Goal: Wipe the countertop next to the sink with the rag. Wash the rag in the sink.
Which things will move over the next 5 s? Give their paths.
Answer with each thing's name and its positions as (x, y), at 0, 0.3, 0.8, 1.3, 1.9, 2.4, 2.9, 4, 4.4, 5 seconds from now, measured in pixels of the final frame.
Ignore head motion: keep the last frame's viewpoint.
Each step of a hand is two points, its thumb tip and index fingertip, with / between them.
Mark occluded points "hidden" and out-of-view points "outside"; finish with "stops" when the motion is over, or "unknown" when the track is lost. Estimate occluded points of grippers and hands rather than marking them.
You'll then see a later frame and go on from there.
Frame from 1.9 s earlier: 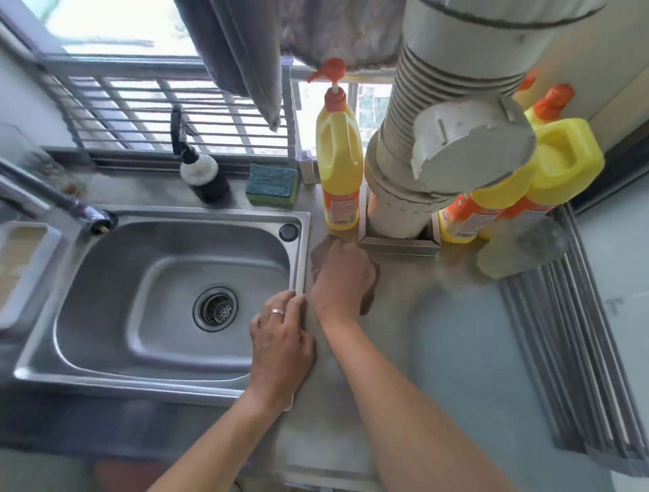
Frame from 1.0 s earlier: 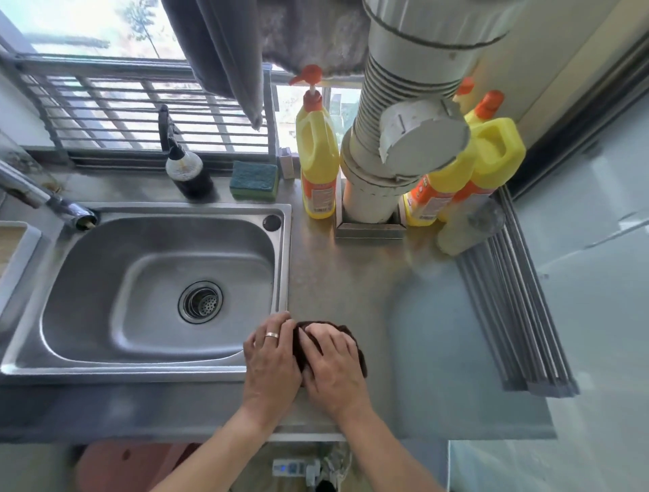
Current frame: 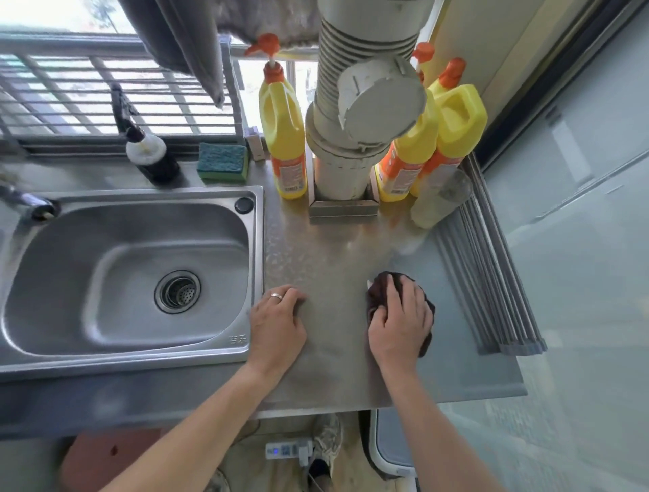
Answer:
dark brown rag: (398, 304) (306, 316) (312, 365) (457, 341) (272, 381) (149, 398) outside (135, 267) (140, 275) (127, 270)
left hand: (287, 322)/(304, 302) (255, 328)/(266, 311) (268, 349)/(279, 329) (305, 358)/(319, 335) (206, 374)/(221, 347) (66, 397)/(90, 368) outside (48, 222)/(46, 208) unknown
right hand: (385, 310)/(390, 284) (290, 329)/(288, 295) (291, 387)/(278, 356) (460, 357)/(462, 331) (259, 399)/(263, 369) (130, 423)/(140, 379) outside (127, 238)/(127, 252) (137, 249)/(130, 257) (121, 244)/(119, 254)

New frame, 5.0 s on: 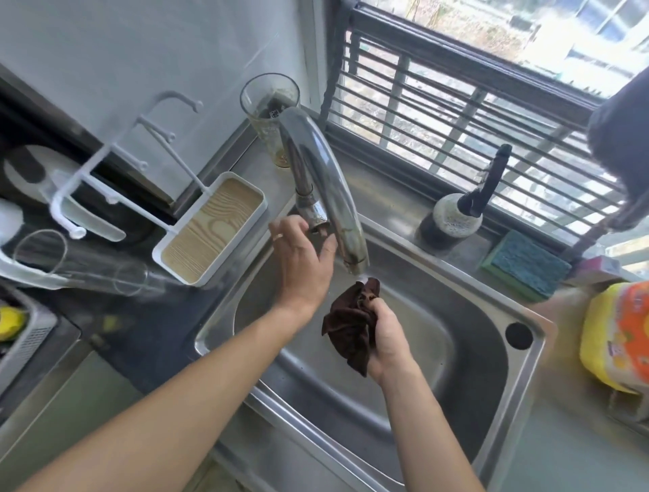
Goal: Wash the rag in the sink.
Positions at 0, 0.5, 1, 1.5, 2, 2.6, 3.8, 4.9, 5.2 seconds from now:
dark brown rag: (351, 325) (349, 316) (344, 316) (342, 330) (348, 337) (346, 339) (360, 334) (360, 339) (367, 343)
left hand: (334, 236)/(308, 225) (333, 227)/(321, 235) (326, 216)/(320, 228) (321, 222)/(314, 233) (326, 305)/(360, 338) (336, 299)/(358, 316) (361, 328)/(356, 317) (357, 305)/(364, 326) (371, 313)/(373, 339)
right hand: (358, 291)/(351, 301) (354, 280)/(345, 277) (348, 277)/(349, 274) (349, 295)/(343, 304) (366, 310)/(344, 313) (354, 318)/(348, 327) (376, 308)/(378, 309) (373, 303)/(366, 326) (380, 300)/(370, 318)

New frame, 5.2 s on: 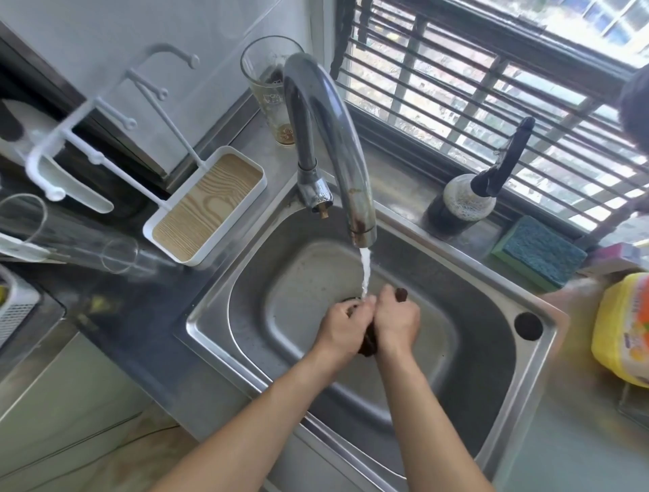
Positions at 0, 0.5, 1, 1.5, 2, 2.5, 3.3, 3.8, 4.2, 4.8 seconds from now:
dark brown rag: (369, 330) (367, 320) (353, 322) (365, 326) (366, 316) (346, 310) (339, 319) (346, 305) (348, 319) (362, 308)
left hand: (374, 298)/(376, 326) (360, 288)/(370, 310) (354, 285)/(366, 305) (371, 295)/(376, 318) (367, 301)/(361, 300) (327, 278)/(342, 280) (332, 279)/(339, 294) (344, 267)/(351, 291) (355, 280)/(358, 300) (345, 285)/(353, 285)
right hand: (383, 286)/(372, 305) (395, 280)/(381, 301) (365, 297)/(359, 320) (378, 283)/(364, 305) (391, 272)/(377, 290) (360, 324)/(347, 314) (339, 299)/(340, 320) (354, 291)/(350, 317) (362, 283)/(353, 311) (394, 288)/(388, 293)

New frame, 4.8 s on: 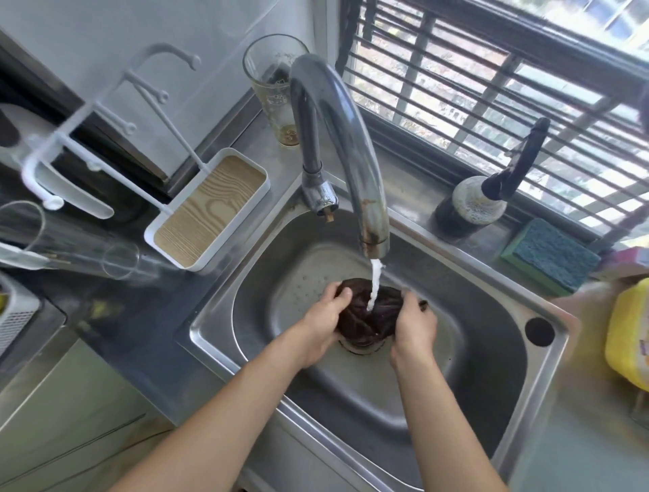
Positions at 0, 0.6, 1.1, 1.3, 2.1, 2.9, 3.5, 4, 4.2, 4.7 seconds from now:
dark brown rag: (368, 312) (367, 336) (366, 322) (363, 315) (365, 333) (350, 308) (362, 342) (357, 335) (342, 339) (365, 331)
left hand: (351, 289)/(359, 289) (370, 291)/(383, 309) (366, 303)/(373, 326) (355, 296)/(354, 303) (371, 304)/(379, 316) (344, 282)/(341, 285) (369, 303)/(377, 319) (372, 299)/(375, 314) (353, 294)/(361, 307) (368, 315)/(372, 312)
right hand: (401, 292)/(394, 297) (389, 285)/(378, 306) (395, 270)/(386, 287) (380, 301)/(389, 305) (394, 292)/(375, 303) (343, 314)/(345, 315) (389, 287)/(373, 307) (381, 291)/(363, 308) (360, 297)/(352, 323) (393, 294)/(379, 308)

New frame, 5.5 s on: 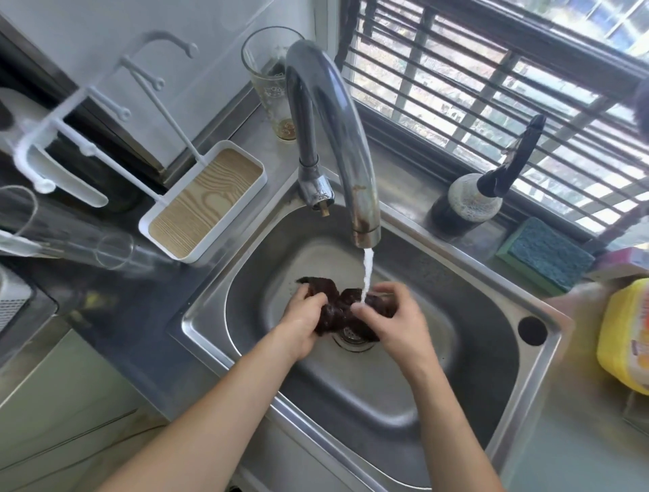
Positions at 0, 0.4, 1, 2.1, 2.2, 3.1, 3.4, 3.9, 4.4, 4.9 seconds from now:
dark brown rag: (343, 308) (346, 316) (345, 317) (344, 328) (350, 328) (332, 326) (332, 319) (344, 310) (348, 320) (348, 321)
left hand: (327, 299)/(331, 286) (349, 293)/(361, 306) (342, 281)/(353, 297) (350, 300)/(357, 319) (350, 294)/(365, 314) (332, 289)/(343, 310) (336, 277)/(344, 300) (351, 302)/(329, 291) (348, 293)/(353, 289) (340, 285)/(353, 303)
right hand: (353, 305)/(369, 292) (356, 287)/(347, 294) (357, 302)/(359, 305) (375, 291)/(368, 303) (380, 292)/(380, 299) (347, 301)/(346, 326) (344, 301)/(335, 325) (364, 295)/(359, 307) (367, 283)/(364, 301) (372, 297)/(365, 308)

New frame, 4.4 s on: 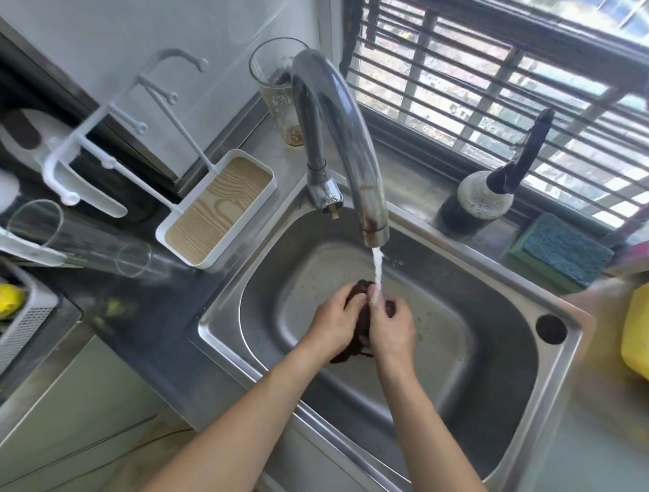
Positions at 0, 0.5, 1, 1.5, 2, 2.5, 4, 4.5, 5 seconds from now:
dark brown rag: (361, 322) (361, 322) (359, 314) (370, 326) (363, 326) (360, 303) (352, 320) (358, 321) (341, 330)
left hand: (360, 295)/(365, 290) (352, 287)/(365, 304) (350, 283)/(355, 293) (372, 296)/(381, 312) (364, 295)/(372, 308) (345, 310)/(352, 293) (356, 272)/(363, 295) (341, 284)/(350, 299) (349, 279)/(356, 300)
right hand: (379, 284)/(376, 302) (385, 298)/(377, 309) (370, 300)/(363, 300) (386, 283)/(381, 302) (386, 285)/(374, 308) (382, 296)/(385, 291) (366, 290)/(353, 309) (377, 299)/(386, 304) (358, 295)/(352, 325)

